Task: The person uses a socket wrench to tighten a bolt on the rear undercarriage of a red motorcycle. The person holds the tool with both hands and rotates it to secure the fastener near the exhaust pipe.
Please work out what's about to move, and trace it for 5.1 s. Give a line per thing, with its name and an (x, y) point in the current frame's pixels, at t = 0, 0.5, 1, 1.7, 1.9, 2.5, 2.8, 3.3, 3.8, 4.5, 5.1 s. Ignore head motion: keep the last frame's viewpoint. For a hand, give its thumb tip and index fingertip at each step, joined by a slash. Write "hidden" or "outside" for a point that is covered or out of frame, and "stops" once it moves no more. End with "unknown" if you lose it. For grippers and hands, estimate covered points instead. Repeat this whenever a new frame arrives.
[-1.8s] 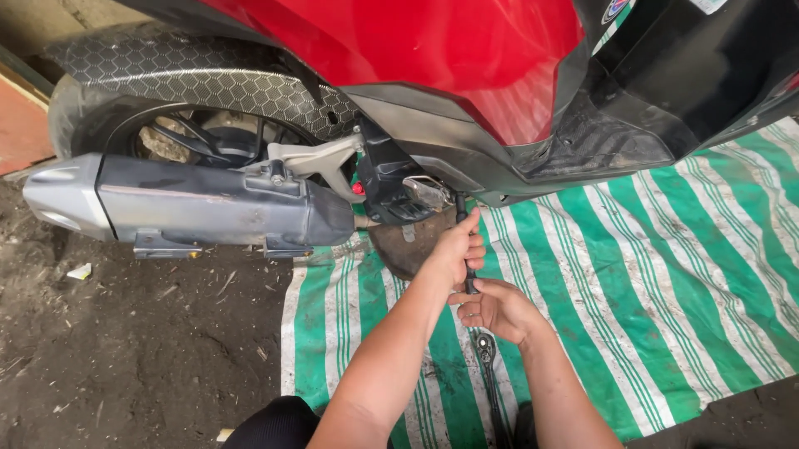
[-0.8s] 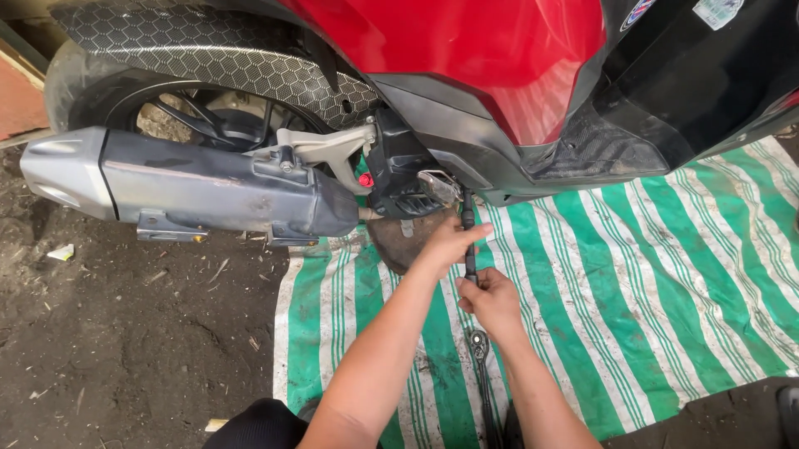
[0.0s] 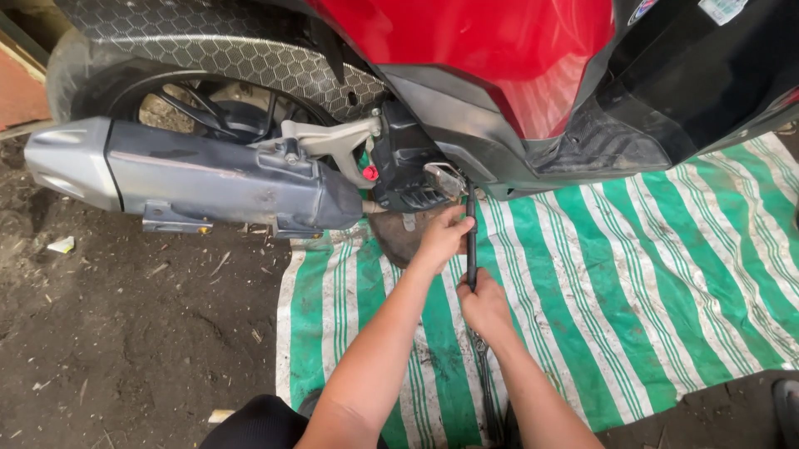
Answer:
black socket extension bar: (472, 237) (422, 255) (413, 247) (410, 242) (407, 245) (404, 248) (403, 247) (402, 248) (400, 247) stops
left hand: (476, 217)/(469, 208) (424, 234)/(420, 234) (405, 221)/(406, 224) (406, 222)/(402, 218) (413, 221)/(406, 226) (410, 223)/(403, 229) (400, 217)/(406, 223) (393, 214)/(394, 224) (389, 215)/(391, 221) (395, 217)/(389, 223) (383, 219)/(389, 218)
right hand: (461, 284)/(461, 282) (417, 297)/(411, 304) (415, 290)/(410, 291) (410, 261)/(409, 266) (404, 270)/(410, 262) (397, 280)/(400, 272) (403, 276)/(402, 267) (403, 279)/(398, 271) (403, 279)/(402, 269) (396, 280)/(398, 272) (397, 283)/(395, 272)

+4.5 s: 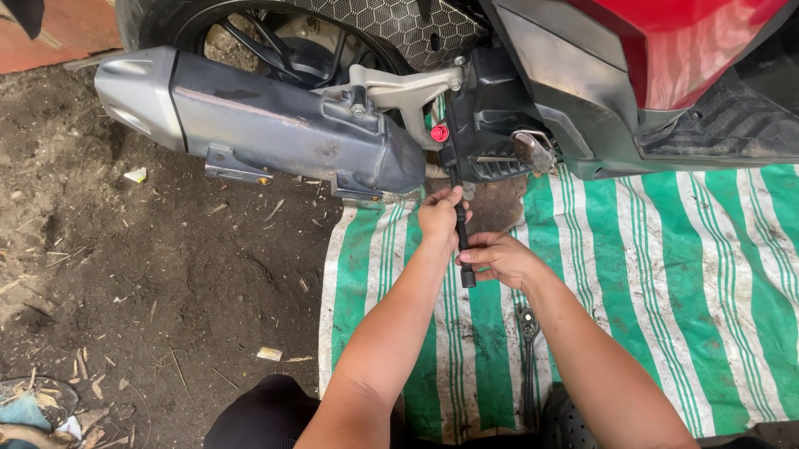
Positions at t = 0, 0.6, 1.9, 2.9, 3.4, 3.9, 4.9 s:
black socket extension bar: (461, 222) (458, 219) (459, 220) (456, 223) (465, 228) (516, 247) (589, 232)
left hand: (460, 186)/(452, 191) (447, 187)/(452, 186) (457, 183)/(455, 186) (448, 182)/(450, 180) (453, 187)/(456, 185) (495, 192)/(488, 196) (558, 185)/(543, 155)
right hand: (456, 256)/(458, 247) (458, 260)/(456, 248) (452, 252)/(452, 243) (451, 258)/(448, 240) (457, 265)/(459, 258) (513, 287)/(508, 278) (621, 287)/(604, 278)

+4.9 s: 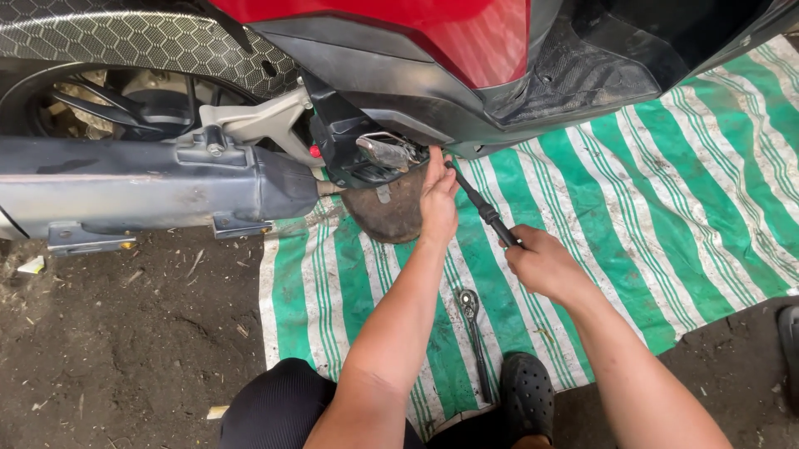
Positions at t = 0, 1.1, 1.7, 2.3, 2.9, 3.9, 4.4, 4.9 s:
black socket extension bar: (484, 210) (445, 192) (444, 197) (444, 195) (442, 191) stops
left hand: (451, 172)/(432, 147) (432, 156)/(441, 160) (435, 156)/(441, 148) (440, 155)/(446, 160) (443, 161)/(446, 172) (448, 166)/(442, 175) (444, 164)/(449, 170) (442, 160)/(443, 163)
right hand: (516, 254)/(505, 248) (447, 227)/(448, 217) (446, 227)/(444, 208) (447, 216)/(440, 200) (445, 215)/(444, 200) (443, 220)/(438, 238) (447, 220)/(434, 218) (447, 214)/(444, 231)

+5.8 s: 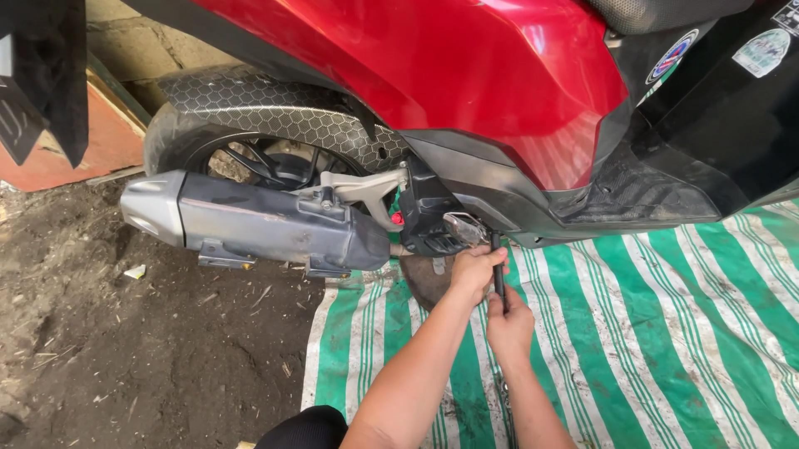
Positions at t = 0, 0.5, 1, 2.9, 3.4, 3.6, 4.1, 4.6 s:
black socket extension bar: (497, 266) (497, 269) (498, 265) (497, 252) (495, 250) (497, 251) (492, 252) (492, 273)
right hand: (493, 291)/(495, 282) (499, 294)/(498, 309) (503, 295)/(499, 302) (495, 278)/(490, 276) (493, 281)/(485, 279) (494, 280)/(487, 277) (497, 284)/(484, 275) (508, 305)/(492, 303)

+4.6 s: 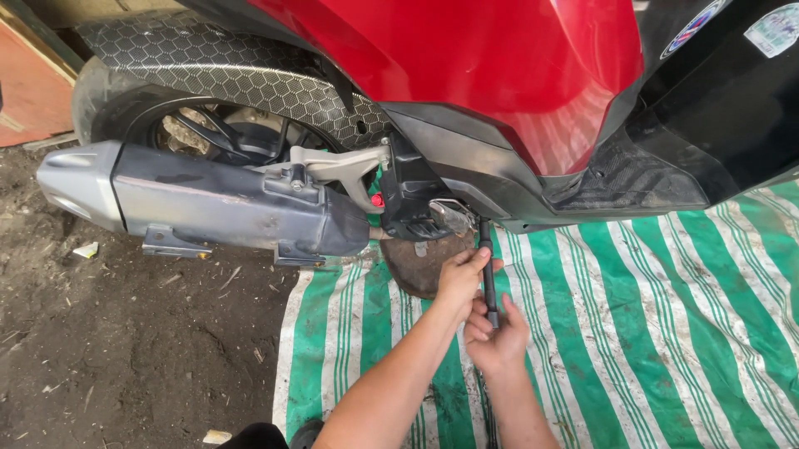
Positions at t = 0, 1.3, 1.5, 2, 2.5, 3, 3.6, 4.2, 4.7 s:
left hand: (490, 249)/(491, 256) (483, 232)/(482, 232) (502, 224)/(496, 233) (487, 233)/(481, 243) (493, 241)/(482, 245) (491, 241)/(480, 247) (485, 234)/(488, 235) (465, 234)/(482, 233) (470, 248)/(474, 245)
right hand: (502, 293)/(486, 291) (472, 294)/(482, 280) (492, 293)/(491, 285) (482, 300)/(492, 298) (477, 307)/(489, 299) (469, 316)/(488, 303) (462, 323)/(476, 312) (456, 320)/(457, 308) (453, 329)/(465, 326)

